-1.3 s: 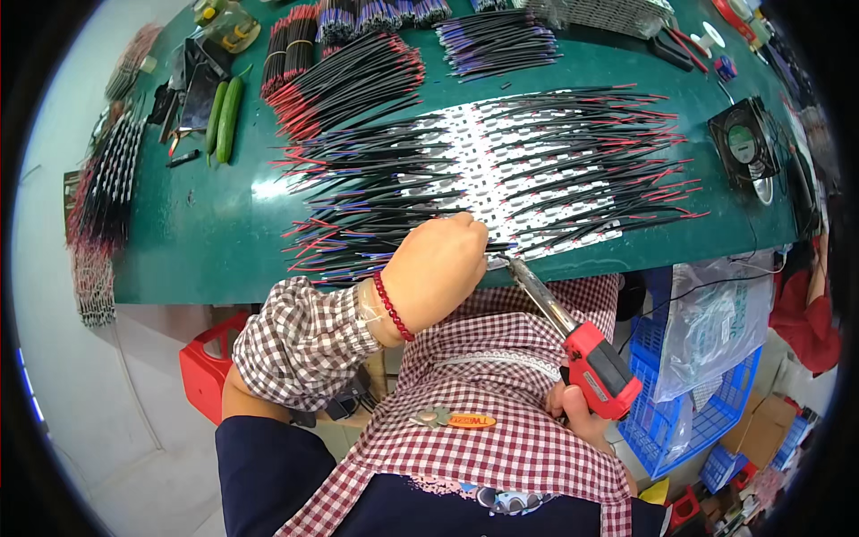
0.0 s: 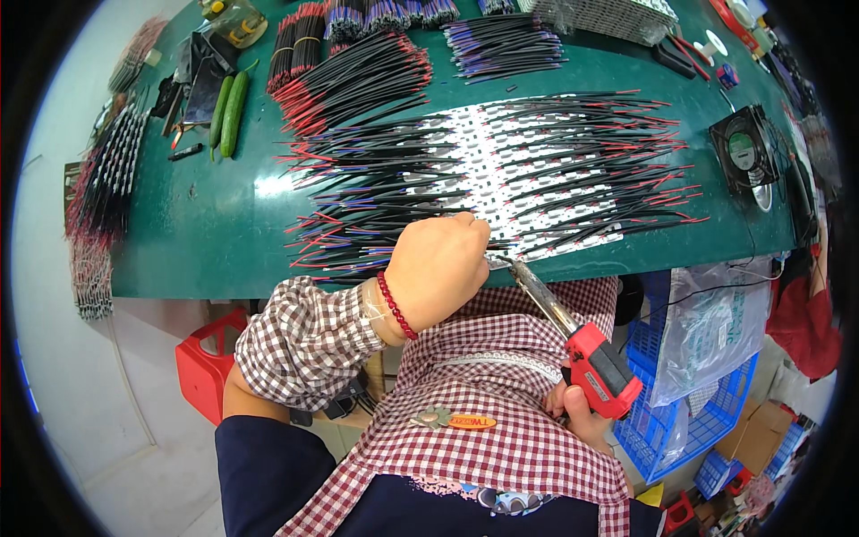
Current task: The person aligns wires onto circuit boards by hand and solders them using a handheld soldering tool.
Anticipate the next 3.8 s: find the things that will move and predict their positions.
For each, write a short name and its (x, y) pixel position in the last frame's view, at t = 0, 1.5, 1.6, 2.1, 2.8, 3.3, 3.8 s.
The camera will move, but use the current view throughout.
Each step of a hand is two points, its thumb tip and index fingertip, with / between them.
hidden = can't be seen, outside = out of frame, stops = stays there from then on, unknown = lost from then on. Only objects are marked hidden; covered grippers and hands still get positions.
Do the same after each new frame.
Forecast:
red soldering gun: (591, 360) (600, 367) (593, 364) (582, 360) (583, 357) (586, 357) (614, 358)
right hand: (567, 388)/(558, 396) (571, 394)/(572, 364) (567, 394)/(561, 400) (551, 394)/(555, 391) (553, 392)/(554, 384) (555, 392)/(555, 387) (592, 385)/(579, 391)

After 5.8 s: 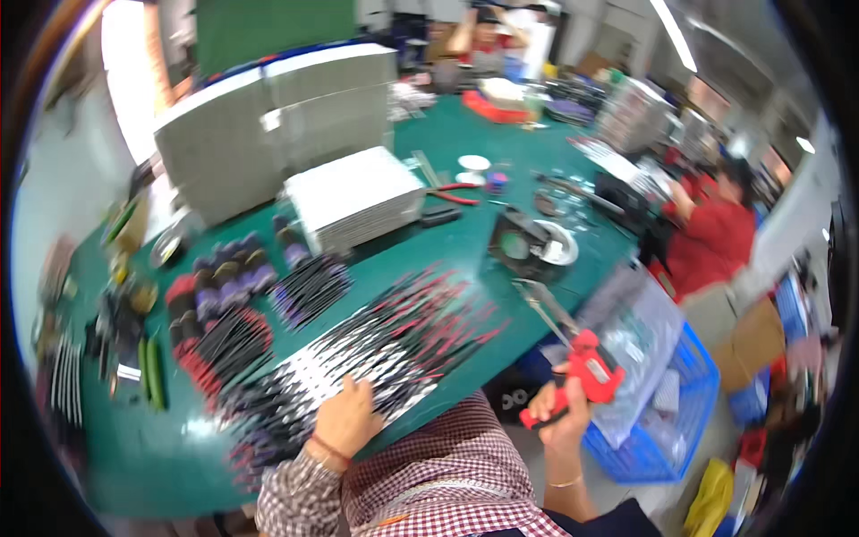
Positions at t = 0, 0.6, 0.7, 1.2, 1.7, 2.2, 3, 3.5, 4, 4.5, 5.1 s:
red soldering gun: (584, 362) (577, 360) (578, 364) (394, 366) (464, 353) (362, 380) (479, 335) (490, 329) (501, 322) (400, 327) (406, 322)
small bunch of black wires with purple and red tips: hidden hidden hidden (262, 435) (272, 478) (283, 514) hidden hidden (360, 358) (271, 380) (281, 378)
left hand: (374, 415)/(364, 396) (362, 412)/(355, 398) (364, 411)/(356, 403) (282, 431)/(276, 428) (374, 408)/(369, 396) (330, 472)/(327, 461) (334, 364)/(323, 349) (345, 371)/(327, 346) (345, 370)/(340, 356) (290, 378)/(286, 366) (307, 372)/(298, 357)
right hand: (580, 377)/(560, 370) (564, 378)/(547, 368) (564, 380)/(547, 368) (395, 389)/(371, 381) (452, 372)/(435, 359) (363, 403)/(343, 391) (470, 353)/(458, 336) unknown

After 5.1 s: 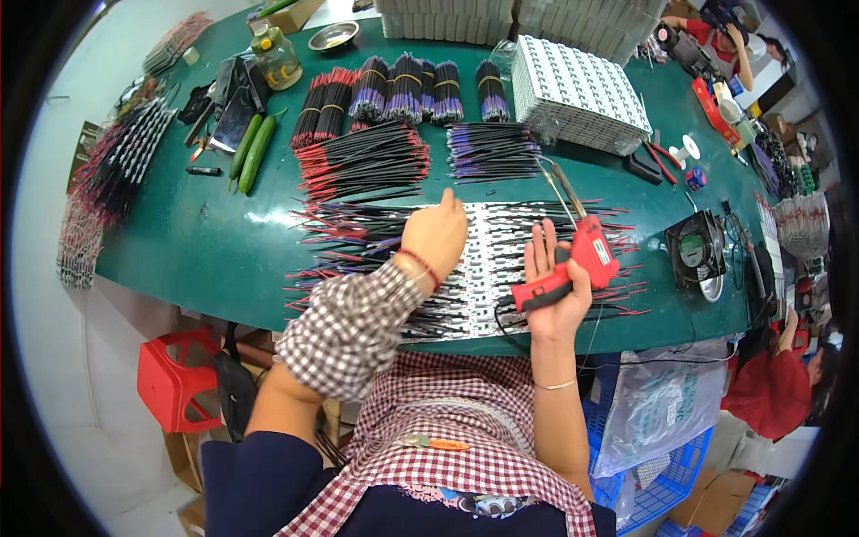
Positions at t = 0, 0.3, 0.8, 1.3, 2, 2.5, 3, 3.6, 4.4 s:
red soldering gun: (591, 250) (577, 276) (570, 287) (543, 296) (528, 294) (528, 293) (530, 293) stops
white circuit board panel with wires: (470, 268) (463, 283) stops
small bunch of black wires with purple and red tips: (428, 219) (430, 219) (434, 220) (433, 216) (368, 235) (365, 233) (366, 230) (364, 229) (371, 227)
left hand: (451, 227)/(452, 206) (437, 256)/(440, 220) (434, 225)/(430, 215) (437, 223)/(429, 218) (436, 229)/(429, 223) stops
right hand: (566, 260)/(560, 242) (554, 299)/(550, 273) (543, 316)/(542, 294) (522, 322)/(520, 317) (508, 320)/(506, 316) (508, 317)/(506, 314) (509, 317)/(504, 321) (507, 318)/(506, 312) (510, 317)/(506, 324)

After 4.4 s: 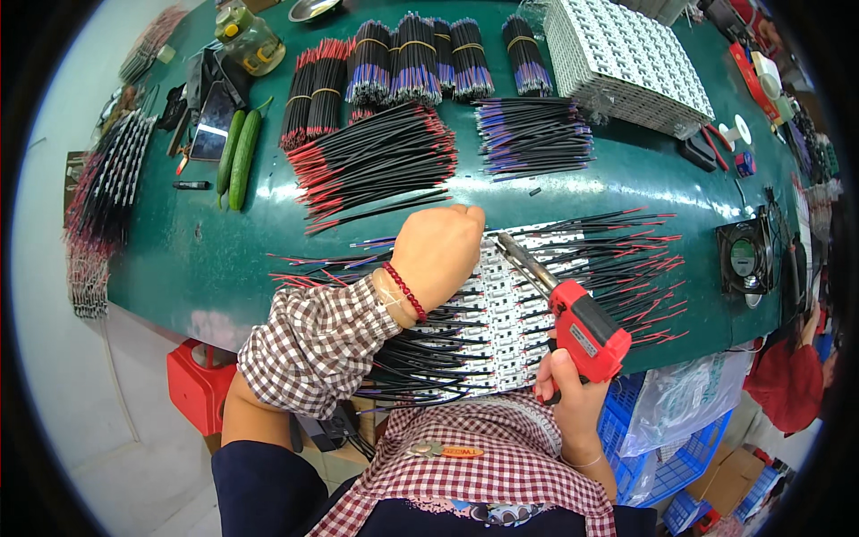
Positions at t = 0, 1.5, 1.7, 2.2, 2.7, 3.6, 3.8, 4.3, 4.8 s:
red soldering gun: (581, 320) (604, 342) (612, 349) (584, 348) (573, 342) (561, 342) (576, 345) (564, 347) (566, 349)
small bunch of black wires with purple and red tips: (387, 243) (383, 251) (368, 259) (374, 255) (380, 249) (384, 252) (385, 253) (388, 260) (391, 265)
left hand: (468, 235)/(464, 231) (472, 242)/(462, 236) (470, 231)/(463, 223) (464, 254)/(462, 247) (469, 248)/(463, 246) unknown
right hand: (553, 352)/(548, 356) (574, 373)/(575, 347) (581, 380)/(581, 351) (558, 378)/(558, 357) (548, 373)/(547, 356) (539, 372)/(537, 381) (553, 371)/(541, 387) (543, 374)/(537, 387) (542, 375)/(533, 383)

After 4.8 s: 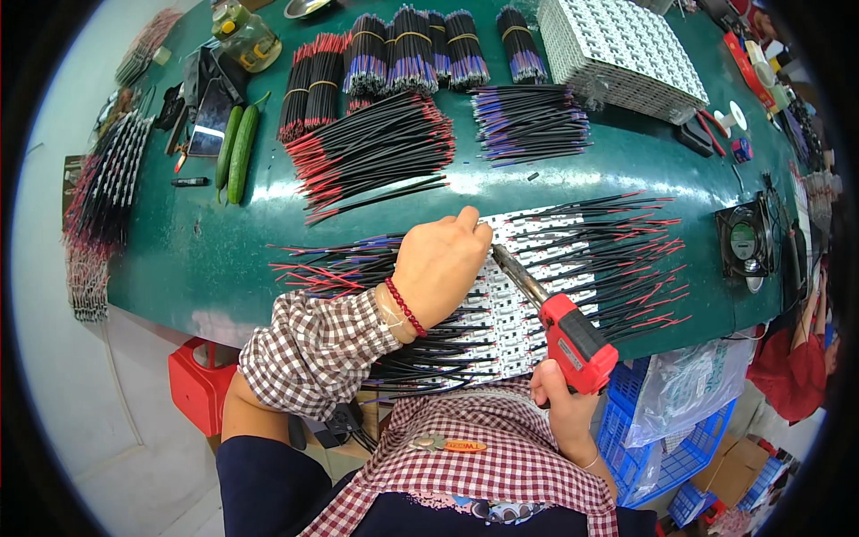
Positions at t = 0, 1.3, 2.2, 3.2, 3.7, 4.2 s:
red soldering gun: (569, 333) (602, 313) (617, 327) (585, 326) (625, 333) (627, 347)
small bunch of black wires with purple and red tips: (391, 252) hidden hidden (523, 377) (494, 291) (469, 227)
right hand: (546, 361)/(537, 369) (579, 346)/(574, 337) (595, 358)/(590, 344) (548, 378)/(545, 365) (595, 372)/(577, 363) (604, 377)/(590, 359)

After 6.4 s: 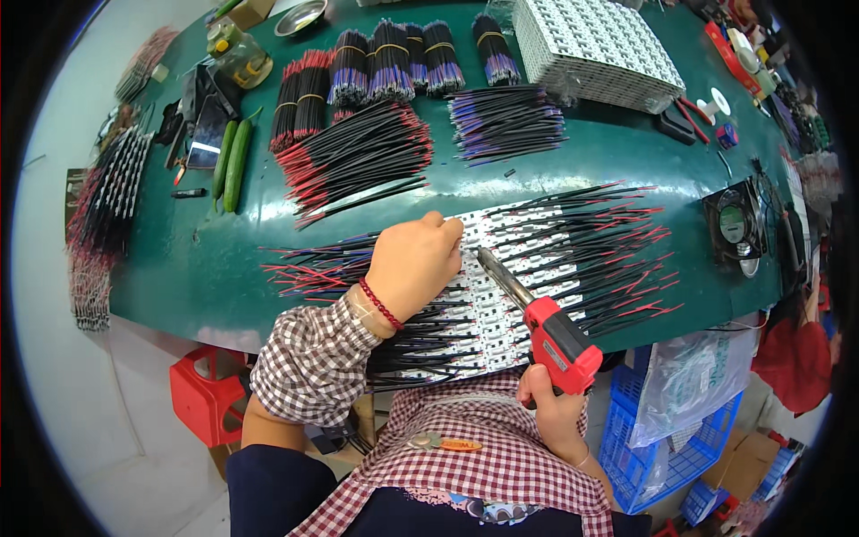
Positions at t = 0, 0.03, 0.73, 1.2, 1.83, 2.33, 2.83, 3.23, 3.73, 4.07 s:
red soldering gun: (553, 336) (552, 335) (552, 338) (552, 337) (548, 334) (566, 338) (555, 340) (554, 342) (573, 348) (587, 358)
right hand: (538, 363)/(528, 386) (537, 363)/(527, 386) (533, 365)/(525, 387) (534, 364)/(524, 389) (532, 363)/(524, 365) (545, 364)/(533, 386) (538, 368)/(530, 392) (536, 368)/(529, 392) (545, 375)/(543, 357) (560, 385)/(560, 356)

